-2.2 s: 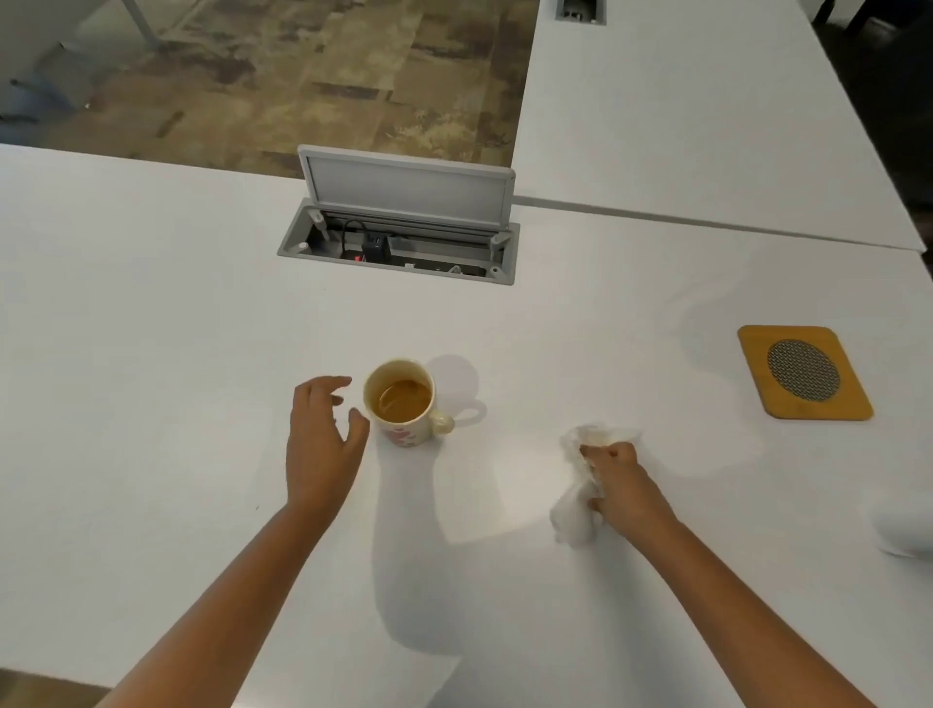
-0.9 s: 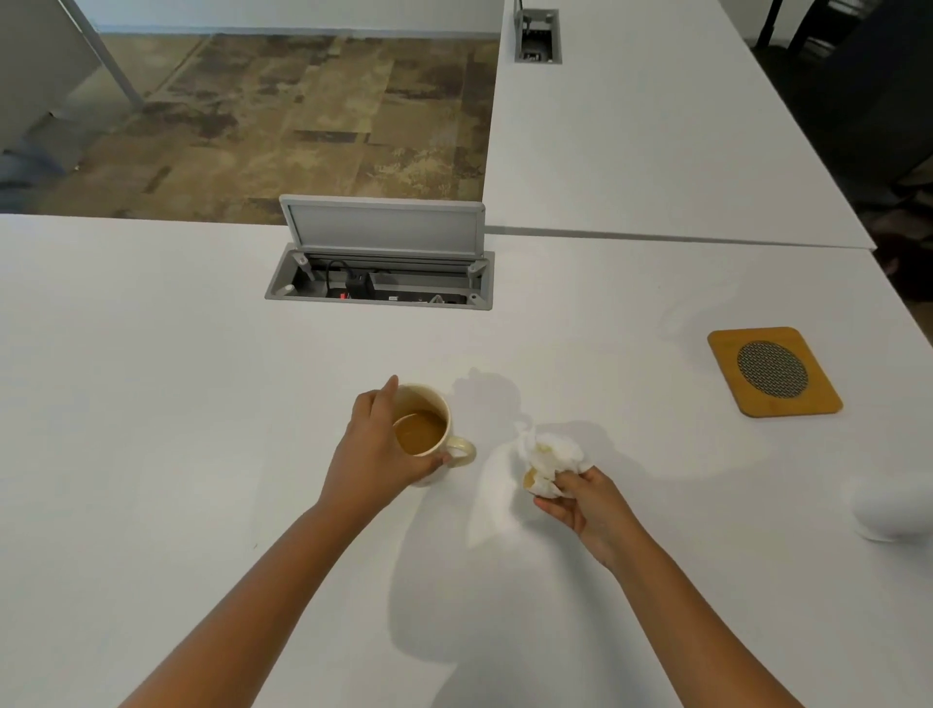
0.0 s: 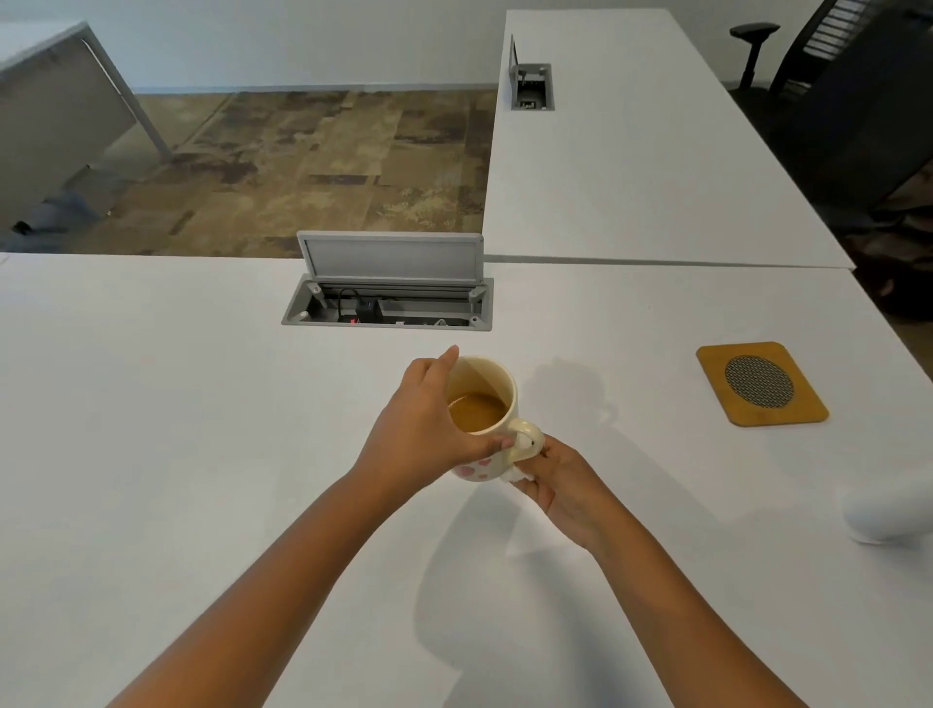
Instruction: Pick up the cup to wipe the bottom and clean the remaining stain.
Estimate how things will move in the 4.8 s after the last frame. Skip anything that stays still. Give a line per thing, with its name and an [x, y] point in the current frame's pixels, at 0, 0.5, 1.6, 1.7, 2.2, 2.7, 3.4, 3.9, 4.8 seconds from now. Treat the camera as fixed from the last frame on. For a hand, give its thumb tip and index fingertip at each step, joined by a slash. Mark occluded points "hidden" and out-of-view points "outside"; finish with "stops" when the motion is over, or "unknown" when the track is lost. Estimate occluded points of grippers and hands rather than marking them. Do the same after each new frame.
cream mug with pink hearts: [483, 418] [496, 377] [519, 395] [521, 393] [522, 373] [510, 388] [509, 364] [515, 375] [479, 372]
crumpled stained paper towel: [516, 464] [496, 461] [536, 443] [540, 442] [513, 458] [511, 452] [509, 444] [505, 445] [498, 448]
left hand: [519, 441]/[460, 339] [537, 387]/[465, 303] [569, 414]/[495, 318] [569, 410]/[497, 317] [569, 387]/[489, 299] [554, 403]/[477, 311] [550, 371]/[472, 300] [556, 383]/[485, 309] [514, 366]/[445, 314]
right hand: [507, 450]/[494, 423] [502, 455]/[498, 424] [538, 408]/[524, 386] [544, 418]/[531, 391] [514, 456]/[504, 419] [504, 395]/[491, 389] [512, 436]/[503, 410] [505, 396]/[501, 389] [501, 442]/[491, 419]

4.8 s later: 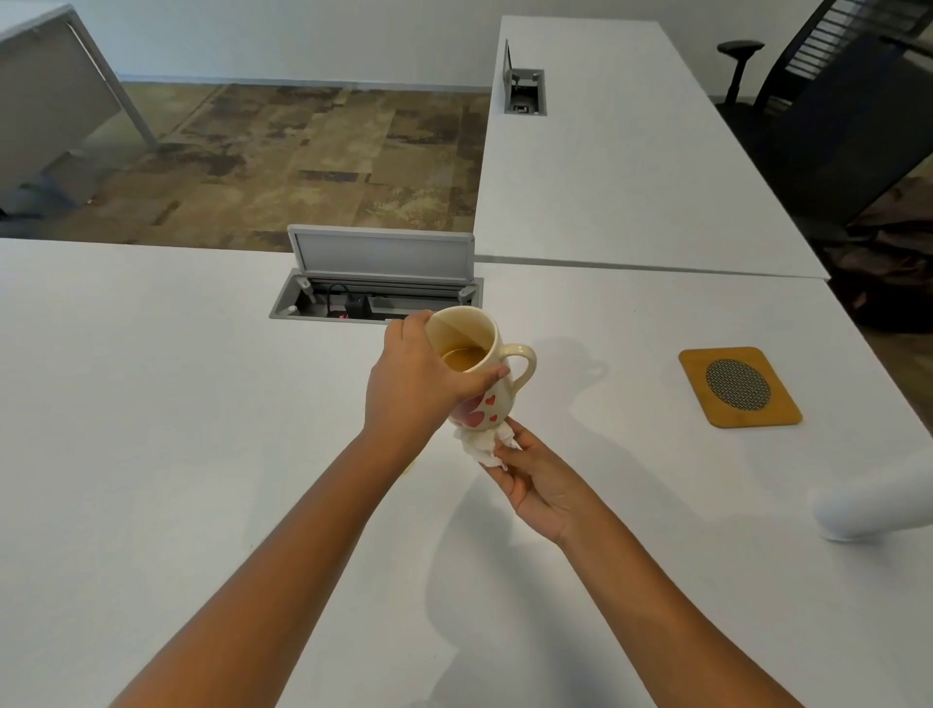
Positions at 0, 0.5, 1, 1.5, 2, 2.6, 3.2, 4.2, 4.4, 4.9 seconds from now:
cream mug with pink hearts: [469, 366] [443, 407] [347, 421] [317, 418] [326, 406] [343, 421] [345, 427] stops
crumpled stained paper towel: [485, 442] [465, 447] [451, 451] [417, 414] [413, 458] [435, 440] [460, 454] [618, 453] [617, 484] [479, 500]
left hand: [504, 361]/[437, 309] [470, 407]/[417, 342] [376, 436]/[325, 374] [341, 430]/[290, 380] [348, 421]/[300, 367] [368, 436]/[322, 381] [371, 443]/[324, 383] [346, 416]/[316, 387] [325, 410]/[297, 383] [426, 452]/[447, 430]
right hand: [489, 437]/[479, 413] [459, 430]/[457, 420] [466, 469]/[448, 437] [417, 428]/[415, 403] [445, 483]/[410, 462] [462, 466]/[435, 438] [489, 480]/[460, 454] [628, 488]/[613, 455] [610, 515]/[614, 480] [495, 491]/[470, 480]

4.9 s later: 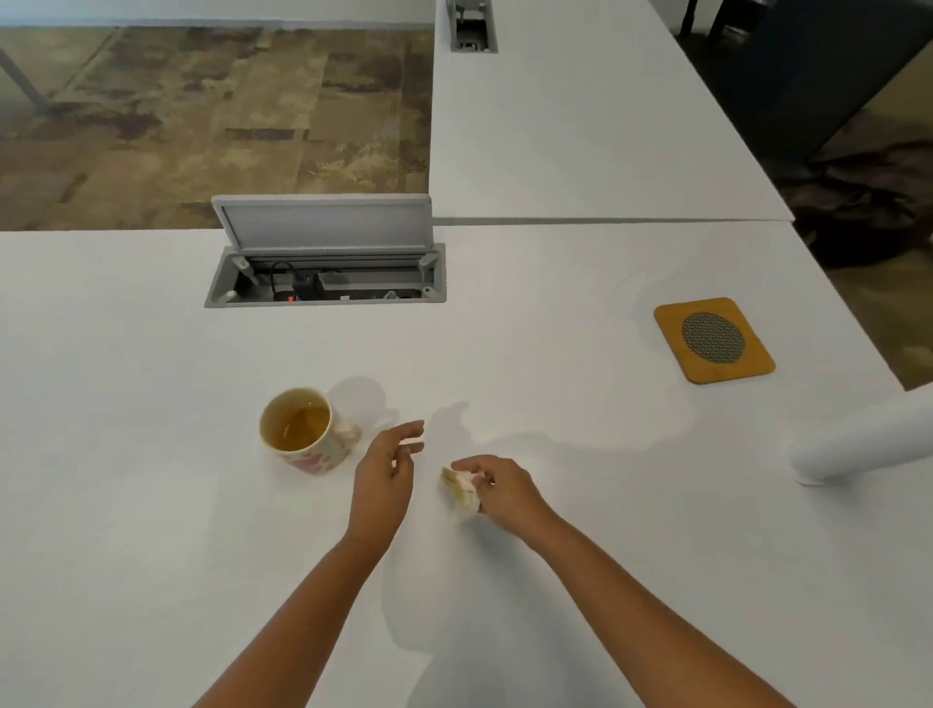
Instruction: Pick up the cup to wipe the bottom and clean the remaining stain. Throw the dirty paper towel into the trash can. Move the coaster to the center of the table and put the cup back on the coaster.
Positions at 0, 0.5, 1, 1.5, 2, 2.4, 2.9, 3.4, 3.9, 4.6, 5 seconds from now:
crumpled stained paper towel: [462, 491] [542, 468] [612, 468] [714, 473] outside outside outside hidden hidden hidden hidden
left hand: [400, 448]/[422, 422] [511, 458]/[530, 459] [571, 468]/[587, 462] [687, 466]/[693, 467] [924, 577]/outside outside outside outside [858, 512]/[882, 515] [711, 371]/[676, 346] [714, 355]/[667, 340]
right hand: [479, 479]/[451, 469] [566, 457]/[544, 446] [634, 482]/[608, 460] [737, 474]/[710, 438] [930, 577]/outside outside outside outside outside [749, 344]/[745, 329] [750, 346]/[760, 321]

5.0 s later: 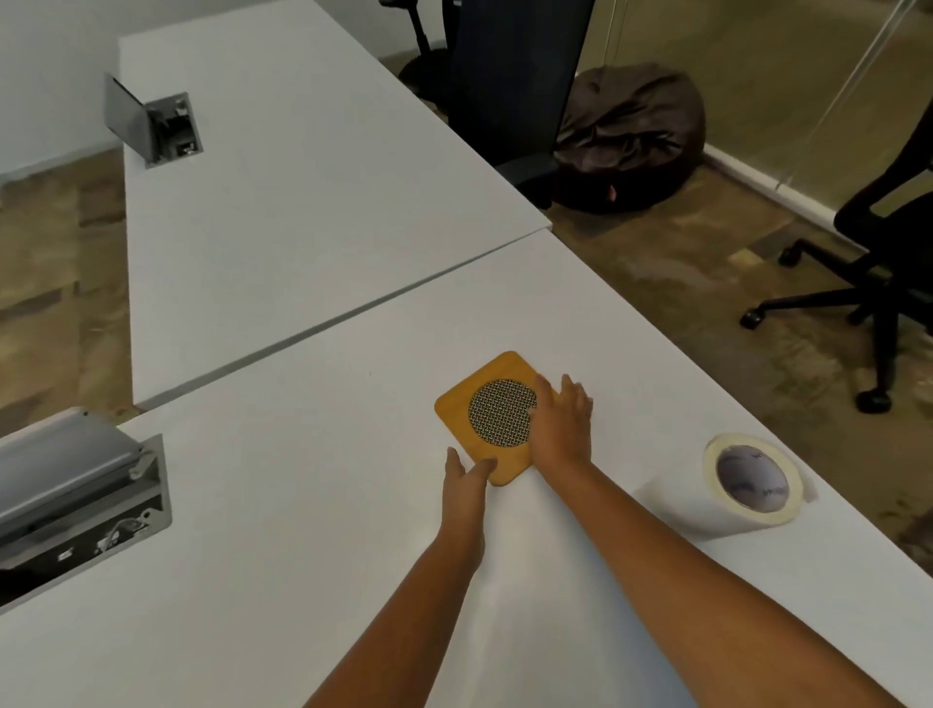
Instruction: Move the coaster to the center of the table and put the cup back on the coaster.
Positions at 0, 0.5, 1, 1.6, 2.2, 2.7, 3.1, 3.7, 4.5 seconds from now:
square wooden coaster with mesh center: [503, 413] [505, 414] [474, 431] [354, 539] [297, 666] [299, 695] [298, 706] stops
left hand: [495, 457]/[452, 445] [481, 462]/[480, 442] [439, 478]/[418, 462] [306, 620]/[299, 612] outside outside outside outside outside
right hand: [542, 407]/[543, 372] [551, 410]/[565, 376] [518, 430]/[527, 404] [411, 536]/[423, 490] [391, 667]/[375, 620] [394, 688]/[379, 667] [399, 702]/[385, 693] outside outside

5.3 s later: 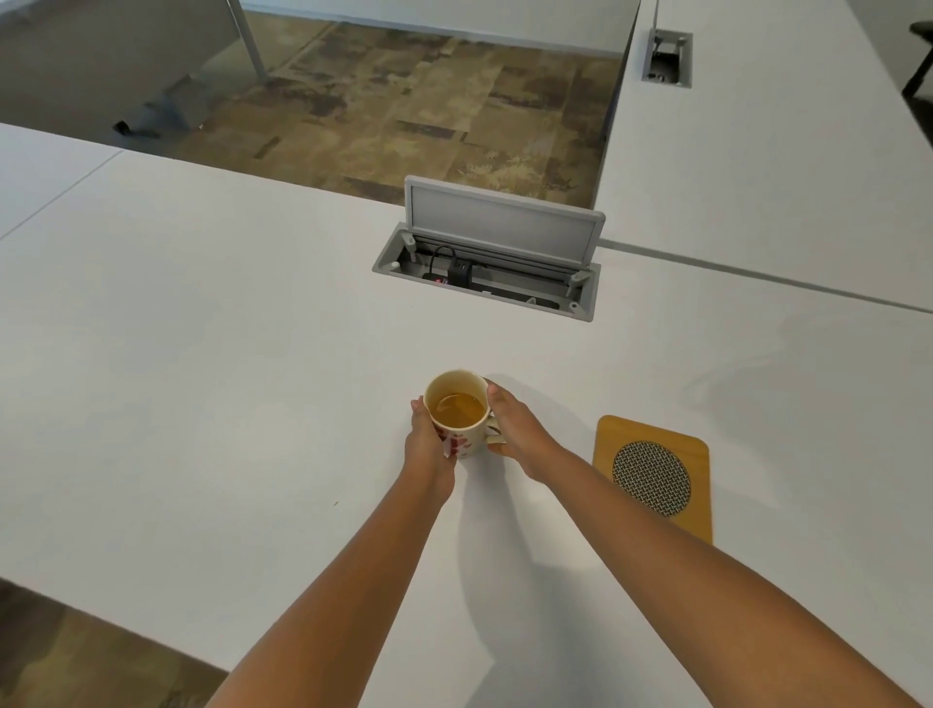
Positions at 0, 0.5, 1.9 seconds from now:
cream mug with pink hearts: [461, 413] [551, 412] [671, 467]
left hand: [423, 401]/[450, 405] [518, 395]/[539, 400] [647, 439]/[670, 454]
right hand: [491, 384]/[480, 379] [590, 386]/[576, 380] [726, 455]/[701, 440]

